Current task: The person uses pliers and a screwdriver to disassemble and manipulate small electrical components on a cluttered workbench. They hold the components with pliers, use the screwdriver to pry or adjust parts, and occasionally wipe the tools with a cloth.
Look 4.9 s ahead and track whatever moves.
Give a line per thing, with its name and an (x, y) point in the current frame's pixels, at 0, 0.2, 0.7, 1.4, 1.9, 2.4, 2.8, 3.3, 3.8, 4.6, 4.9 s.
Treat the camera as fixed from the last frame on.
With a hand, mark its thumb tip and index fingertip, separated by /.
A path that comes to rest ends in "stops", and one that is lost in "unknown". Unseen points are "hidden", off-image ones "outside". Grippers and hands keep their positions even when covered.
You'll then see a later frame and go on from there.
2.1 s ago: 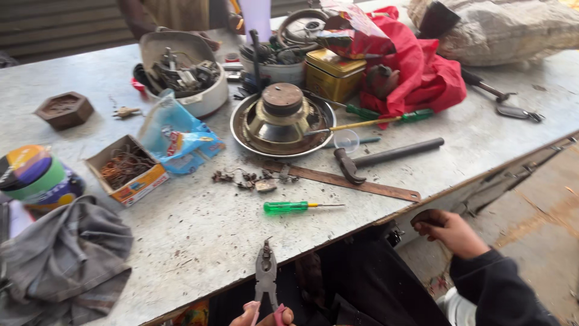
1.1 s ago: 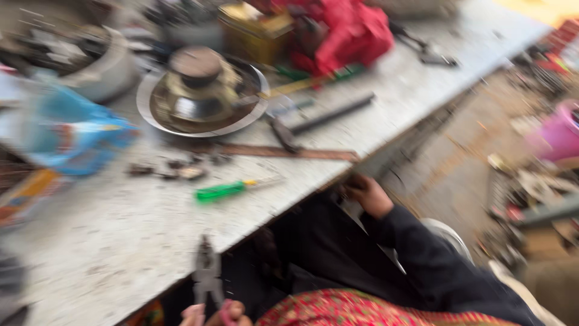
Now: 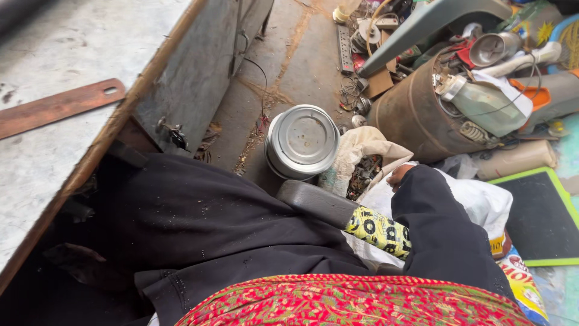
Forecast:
left hand: outside/(96, 302) outside outside outside outside outside outside outside outside outside outside
right hand: (381, 169)/(386, 171) (383, 132)/(392, 123) (134, 167)/(108, 159) unknown

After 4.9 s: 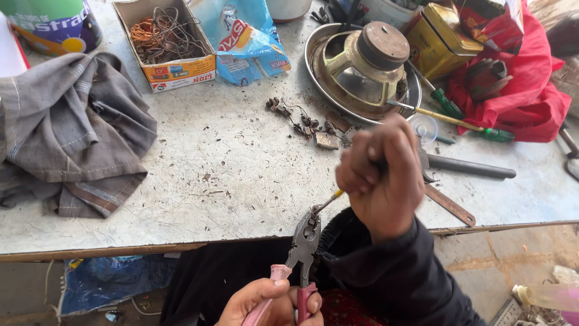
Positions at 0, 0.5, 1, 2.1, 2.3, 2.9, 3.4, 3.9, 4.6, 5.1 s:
short green screwdriver with yellow collar: (339, 193) (353, 206) (358, 218) (354, 232) (355, 237) (348, 223) (339, 214) (371, 193) (349, 204) (378, 190)
small dark electrical component: (313, 216) (315, 218) (314, 214) (317, 220) (318, 220) (324, 220) (325, 219) (318, 218) stops
right hand: (398, 134)/(381, 154) (448, 179)/(415, 198) (464, 224)/(424, 228) (446, 256)/(409, 254) (449, 266)/(410, 262) (427, 196)/(402, 213) (393, 163)/(377, 186) (402, 160)/(385, 144) (394, 160)/(387, 163) (433, 146)/(433, 135)

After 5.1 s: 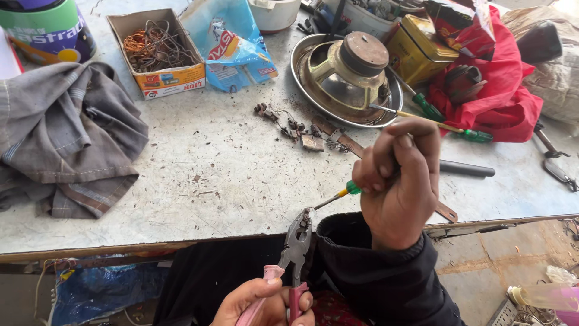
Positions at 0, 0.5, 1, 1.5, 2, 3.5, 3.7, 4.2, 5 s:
pink-handled pliers: (296, 249) (295, 249) (296, 248) (294, 247) (296, 248) (276, 251) (276, 249) (275, 252) (267, 249)
short green screwdriver with yellow collar: (353, 187) (343, 189) (338, 194) (322, 194) (343, 198) stops
claw hammer with dark handle: (450, 167) (450, 167) (450, 167) (450, 167) (450, 167) (436, 164) (417, 186) (382, 186) (426, 182)
small dark electrical component: (305, 218) (304, 218) (304, 218) (301, 218) (305, 219) (283, 218) (283, 215) (284, 219) (277, 211)
left hand: (272, 284)/(301, 302) (276, 282)/(303, 302) (278, 280)/(305, 301) (276, 284)/(303, 301) (280, 283)/(306, 301) (259, 283)/(288, 301) (258, 282)/(287, 301) (259, 285)/(287, 302) (259, 295)/(275, 302)
right hand: (399, 147)/(398, 137) (385, 172)/(380, 155) (373, 178)/(365, 170) (354, 171)/(351, 170) (426, 165)/(398, 192) (440, 175)/(445, 158) (408, 210)/(414, 185) (368, 216)/(362, 178) (416, 201)/(426, 174)

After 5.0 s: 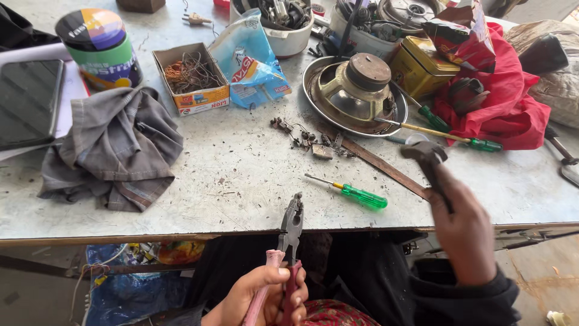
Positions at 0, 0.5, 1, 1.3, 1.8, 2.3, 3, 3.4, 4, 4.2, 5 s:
pink-handled pliers: (289, 235) (293, 245) (295, 252) (293, 254) (285, 264) (282, 273) (288, 277) (291, 260) (304, 259) (304, 262) (310, 274)
short green screwdriver with yellow collar: (357, 194) (357, 194) (357, 194) (351, 192) (363, 265) (357, 252) (370, 229) (365, 198) stops
claw hammer with dark handle: (434, 174) (445, 175) (451, 192) stops
small dark electrical component: (298, 202) (307, 212) (309, 222) (307, 225) (296, 241) (294, 253) (296, 251) (301, 234) (328, 230) (331, 230) (345, 245)
left hand: (283, 274)/(297, 282) (294, 288)/(285, 279) (296, 293)/(290, 276) (294, 296)/(290, 274) (287, 304)/(287, 281) (289, 302)/(287, 285) (288, 307)/(291, 279) (289, 299)/(294, 279) (293, 299)/(300, 281) (289, 304)/(299, 289) (294, 302)/(293, 298)
right hand: (425, 191)/(433, 165) (446, 187)/(449, 164) (470, 211)/(476, 200) (358, 206)/(357, 180) (370, 256)/(351, 245) (363, 245)/(339, 237) (367, 229)/(352, 209) (342, 228)/(333, 194) (341, 235)/(334, 221) (344, 230)/(335, 224) (364, 245)/(357, 235)

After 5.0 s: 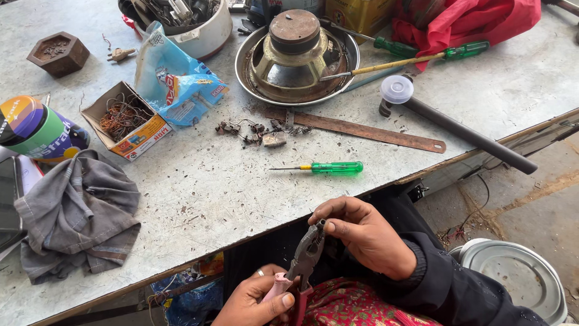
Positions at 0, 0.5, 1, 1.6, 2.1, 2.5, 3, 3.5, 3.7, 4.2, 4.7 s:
pink-handled pliers: (303, 261) (309, 264) (316, 269) (300, 265) (278, 253) (277, 253) (249, 239) (219, 191) (210, 177) (204, 184) (216, 181)
short green screwdriver with yellow collar: (329, 168) (329, 168) (329, 168) (329, 168) (323, 168) (343, 169) (346, 168) (360, 166) (364, 161) (279, 132) (270, 129)
small dark electrical component: (320, 225) (327, 232) (334, 240) (314, 224) (283, 211) (286, 210) (266, 195) (243, 162) (231, 150) (236, 145) (236, 145)
left hand: (289, 295)/(295, 288) (290, 298)/(299, 287) (293, 306)/(303, 289) (287, 304)/(308, 304) (259, 286)/(290, 289) (259, 285)/(280, 295) (233, 286)/(247, 295) (206, 202)/(183, 240) (197, 187)/(152, 189) (193, 205)/(186, 174) (189, 133)/(193, 112)
right hand: (329, 224)/(320, 216) (337, 231)/(331, 227) (343, 242)/(336, 241) (329, 238)/(313, 221) (329, 181)/(322, 157) (339, 181)/(342, 162) (343, 183)/(347, 161) (363, 175)/(364, 159) (365, 165)/(363, 152) (263, 148)/(252, 129) (260, 135)/(242, 120)

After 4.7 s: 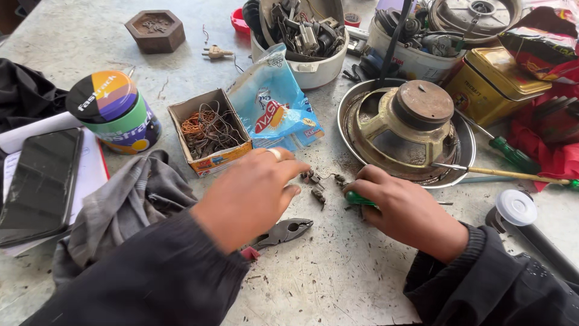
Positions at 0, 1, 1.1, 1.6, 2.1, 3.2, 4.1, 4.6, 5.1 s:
short green screwdriver with yellow collar: (359, 198) (360, 226) (362, 245) (392, 215) (392, 212) (386, 219) (381, 223) (384, 220) (352, 229)
small dark electrical component: (318, 196) (318, 196) (318, 196) (358, 226) (348, 219) (339, 217) (341, 221) (339, 218) (333, 207)
left hand: (292, 192)/(303, 168) (321, 223)/(330, 213) (320, 228)/(328, 219) (348, 241)/(353, 220) (349, 233)/(353, 214) (348, 234)/(351, 212) (350, 235)/(362, 210) (346, 230)/(353, 213) (340, 223)/(345, 207)
right hand: (362, 213)/(344, 188) (355, 242)/(348, 223) (355, 266)/(350, 243) (361, 243)/(368, 218) (365, 232)/(365, 207) (360, 237)/(359, 214) (357, 241)/(355, 218) (360, 237)/(354, 216) (357, 238)/(356, 191)

